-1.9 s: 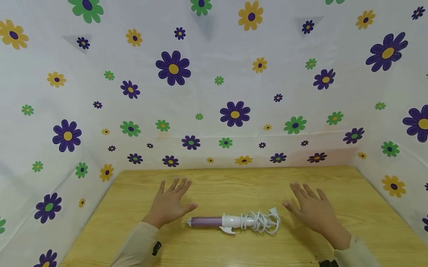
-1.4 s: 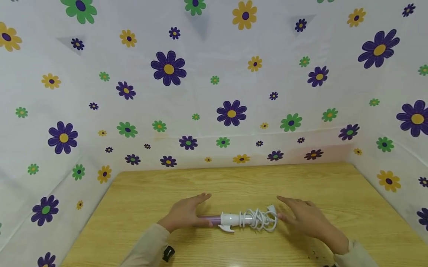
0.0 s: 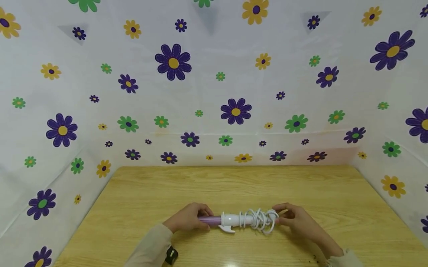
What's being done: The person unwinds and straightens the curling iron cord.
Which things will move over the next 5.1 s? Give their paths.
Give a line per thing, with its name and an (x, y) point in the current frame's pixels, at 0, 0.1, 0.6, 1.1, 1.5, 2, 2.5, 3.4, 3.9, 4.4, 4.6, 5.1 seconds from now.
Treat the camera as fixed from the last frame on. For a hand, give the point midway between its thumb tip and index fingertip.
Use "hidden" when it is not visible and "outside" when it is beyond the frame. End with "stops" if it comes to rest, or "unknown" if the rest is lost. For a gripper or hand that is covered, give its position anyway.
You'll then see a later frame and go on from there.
purple and white curling iron: (227, 220) (227, 220) (227, 218) (224, 216) (224, 215) (224, 213) (221, 216) (220, 212) (219, 214) (222, 214) (222, 213) (219, 210)
white power cord with plug: (262, 220) (262, 220) (263, 220) (258, 218) (257, 217) (256, 215) (254, 219) (251, 213) (252, 216) (252, 217) (252, 216) (251, 209)
left hand: (213, 220) (213, 221) (215, 217) (212, 215) (212, 213) (212, 211) (208, 213) stops
right hand: (272, 211) (271, 211) (273, 213) (271, 211) (271, 211) (271, 210) (269, 215) (265, 205) (264, 210) (261, 216) (261, 216) (264, 211)

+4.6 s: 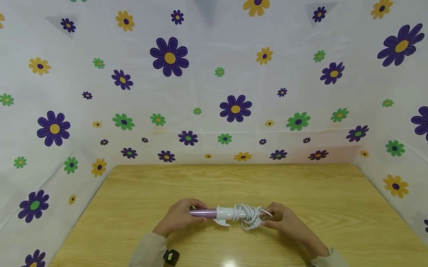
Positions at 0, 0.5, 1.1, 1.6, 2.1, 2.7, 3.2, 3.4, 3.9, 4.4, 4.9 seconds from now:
purple and white curling iron: (221, 214) (218, 211) (216, 211) (214, 212) (207, 205) (209, 207) (210, 210) stops
white power cord with plug: (251, 217) (251, 210) (249, 210) (249, 209) (251, 204) (251, 207) (253, 212) (251, 212) stops
left hand: (209, 211) (206, 210) (202, 210) (201, 210) (194, 205) (195, 207) (197, 209) (196, 209) (197, 210) stops
right hand: (261, 217) (264, 211) (260, 215) (269, 205) (297, 203) (303, 208) (302, 211) (301, 210) (300, 202) (272, 203) (262, 205)

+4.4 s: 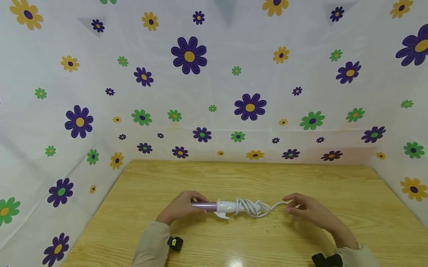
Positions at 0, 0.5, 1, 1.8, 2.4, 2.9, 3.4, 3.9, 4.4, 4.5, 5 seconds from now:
purple and white curling iron: (223, 207) (222, 208) (221, 208) (223, 211) (218, 200) (216, 199) (214, 200) (214, 199) (214, 199) (214, 200) (215, 204)
white power cord with plug: (260, 209) (260, 209) (259, 209) (259, 210) (266, 201) (265, 204) stops
left hand: (209, 205) (209, 207) (209, 207) (210, 208) (205, 200) (203, 200) (202, 200) (201, 200) (201, 200) (201, 200) (203, 203)
right hand: (284, 201) (274, 203) (272, 207) (284, 194) (311, 203) (305, 209) (299, 202) (277, 201) (262, 204) (262, 205) (268, 202)

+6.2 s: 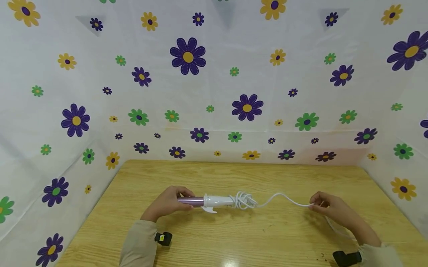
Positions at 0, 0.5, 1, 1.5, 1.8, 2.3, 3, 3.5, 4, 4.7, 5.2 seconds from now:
white power cord with plug: (272, 197) (271, 190) (269, 189) (260, 198) (263, 199) (259, 190) (271, 201) (272, 209) (271, 210) (255, 203) (255, 198)
right hand: (307, 203) (298, 199) (274, 194) (261, 197) (266, 196) (261, 188) (283, 198) (280, 206) (272, 198) (251, 203) (254, 197)

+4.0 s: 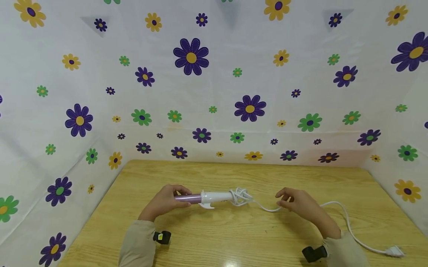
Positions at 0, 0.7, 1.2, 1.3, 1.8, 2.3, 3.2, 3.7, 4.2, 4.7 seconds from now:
purple and white curling iron: (207, 197) (208, 198) (211, 200) (211, 201) (210, 204) (206, 199) (205, 198) (205, 198) (207, 200) (212, 205)
white power cord with plug: (274, 211) (257, 204) (257, 199) (257, 199) (261, 188) (275, 197) (275, 205) (259, 205) (257, 210) (258, 197)
right hand: (275, 199) (254, 204) (256, 198) (255, 194) (264, 188) (281, 197) (274, 197) (257, 204) (257, 209) (259, 194)

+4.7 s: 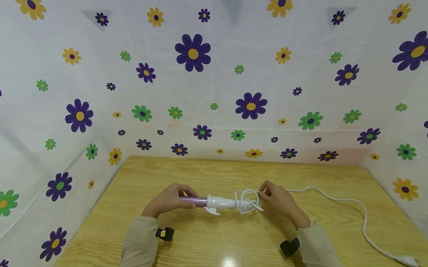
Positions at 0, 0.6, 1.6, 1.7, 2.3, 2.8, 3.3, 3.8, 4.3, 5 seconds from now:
purple and white curling iron: (213, 202) (211, 203) (204, 197) (204, 197) (204, 197) (204, 197) (203, 195) (203, 195) (207, 200) (205, 198)
white power cord with plug: (258, 194) (265, 193) (286, 215) (287, 213) (278, 213) (265, 210) (265, 211) (265, 211) (264, 192) (276, 199)
left hand: (199, 200) (197, 200) (191, 196) stops
right hand: (259, 192) (264, 193) (286, 211) (287, 210) (266, 197) (254, 201) (260, 204) (261, 203) (264, 186) (278, 198)

